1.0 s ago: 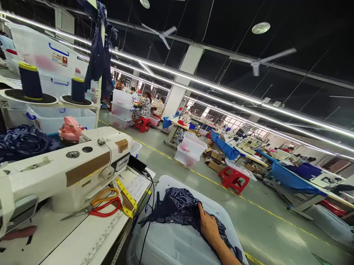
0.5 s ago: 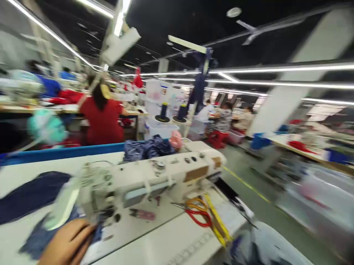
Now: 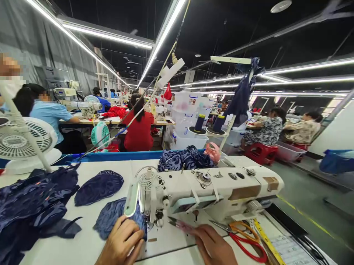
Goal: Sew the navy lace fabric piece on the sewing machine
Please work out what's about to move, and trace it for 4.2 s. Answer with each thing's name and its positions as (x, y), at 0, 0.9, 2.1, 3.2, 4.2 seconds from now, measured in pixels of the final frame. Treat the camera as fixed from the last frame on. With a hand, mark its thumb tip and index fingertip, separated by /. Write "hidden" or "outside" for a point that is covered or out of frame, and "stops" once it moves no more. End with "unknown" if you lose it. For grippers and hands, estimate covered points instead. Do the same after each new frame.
pink thread snips: (181, 225) (172, 222) (180, 219) stops
left hand: (136, 237)/(143, 236) (142, 228)/(142, 238) (147, 239)/(140, 247) (140, 234)/(139, 242) (136, 232)/(141, 234)
right hand: (201, 241)/(191, 235) (175, 227)/(173, 232) (148, 242)/(148, 248) (152, 242)/(148, 247) (156, 239)/(147, 239)

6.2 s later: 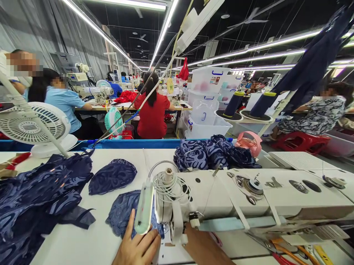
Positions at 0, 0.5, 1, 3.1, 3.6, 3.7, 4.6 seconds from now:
navy lace fabric piece: (131, 213) (131, 213) (130, 212) (129, 201) (129, 201) (129, 200) hidden
left hand: (152, 244)/(159, 239) (148, 247)/(158, 239) (149, 246)/(160, 234) (150, 239)/(158, 222) (148, 227)/(159, 221) (147, 226)/(159, 219) unknown

